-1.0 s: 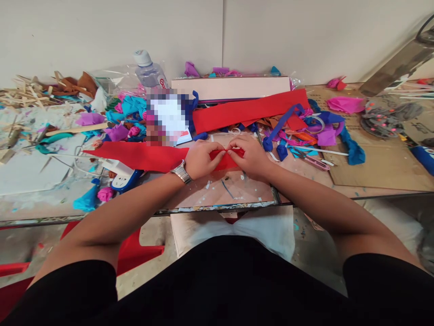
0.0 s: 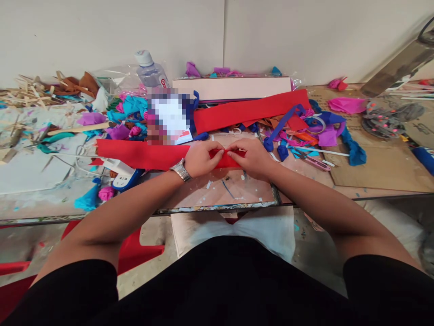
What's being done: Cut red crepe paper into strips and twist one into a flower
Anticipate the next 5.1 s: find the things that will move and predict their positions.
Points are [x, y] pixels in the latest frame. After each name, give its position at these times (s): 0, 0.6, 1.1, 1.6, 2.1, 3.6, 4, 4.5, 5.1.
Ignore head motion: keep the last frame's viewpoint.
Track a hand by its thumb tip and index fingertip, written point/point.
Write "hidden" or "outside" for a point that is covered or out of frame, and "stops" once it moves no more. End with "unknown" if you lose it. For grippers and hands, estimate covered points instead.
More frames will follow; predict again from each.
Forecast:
left hand: [223, 151]/[224, 154] [213, 150]/[221, 149] [220, 154]/[223, 156] [224, 156]/[226, 156] [220, 150]/[222, 154] [220, 154]/[221, 157] [222, 156]/[223, 158] stops

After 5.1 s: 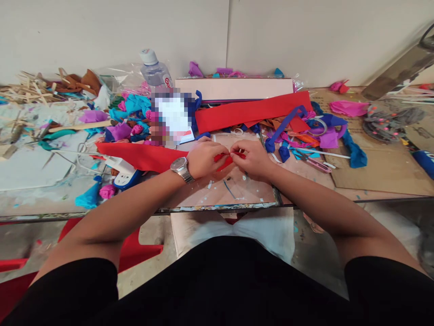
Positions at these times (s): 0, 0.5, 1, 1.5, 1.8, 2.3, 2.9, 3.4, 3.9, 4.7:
left hand: [226, 157]/[227, 157] [224, 153]/[225, 155] [220, 156]/[224, 158] [222, 157]/[223, 159] [219, 154]/[223, 155] [222, 156]/[221, 161] [222, 155]/[224, 161] [226, 155]/[225, 160] [217, 154]/[224, 159] [228, 151]/[226, 156]

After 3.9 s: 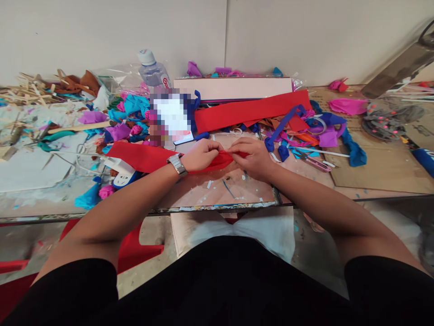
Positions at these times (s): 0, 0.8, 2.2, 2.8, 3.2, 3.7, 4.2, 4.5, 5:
left hand: [216, 154]/[223, 159] [227, 151]/[224, 156] [227, 153]/[227, 153] [227, 156]/[226, 154] [224, 155]/[224, 155] [227, 155]/[224, 157] [227, 154]/[225, 157] [228, 155]/[227, 156] [225, 153]/[223, 154]

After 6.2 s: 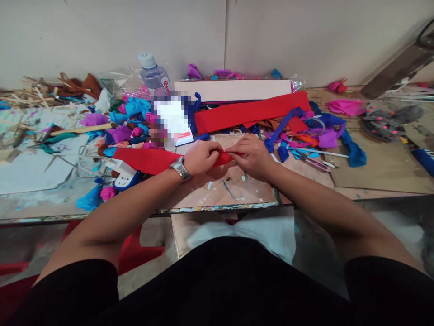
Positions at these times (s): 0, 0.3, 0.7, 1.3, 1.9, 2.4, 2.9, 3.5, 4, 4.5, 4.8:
left hand: [217, 153]/[222, 154] [215, 151]/[221, 150] [212, 149]/[220, 144] [220, 157]/[225, 154] [220, 158]/[223, 161] [224, 153]/[221, 160] [223, 158]/[223, 160] [220, 156]/[224, 158] [222, 156]/[224, 158] [226, 156]/[223, 159] [222, 152]/[220, 156]

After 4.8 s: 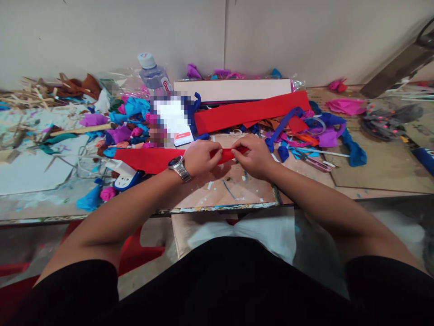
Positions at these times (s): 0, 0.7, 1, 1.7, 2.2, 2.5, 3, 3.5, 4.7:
left hand: [222, 151]/[220, 156] [215, 147]/[218, 146] [215, 146]/[216, 144] [220, 153]/[223, 154] [213, 146]/[215, 148] [217, 150]/[220, 150] [212, 147]/[215, 147] [220, 151]/[220, 153] [221, 158]/[223, 159]

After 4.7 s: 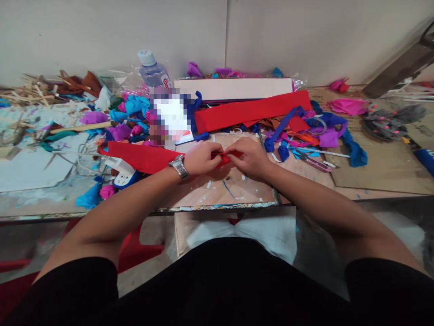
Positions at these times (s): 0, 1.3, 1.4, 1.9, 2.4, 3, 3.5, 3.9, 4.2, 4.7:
right hand: [229, 156]/[224, 156] [228, 155]/[226, 154] [228, 155]/[227, 153] [228, 154]/[227, 154] [230, 155]/[228, 154] [231, 156]/[230, 155] [231, 155]/[229, 154] [231, 154]/[230, 154] [234, 153]/[233, 153] [229, 155]/[227, 155]

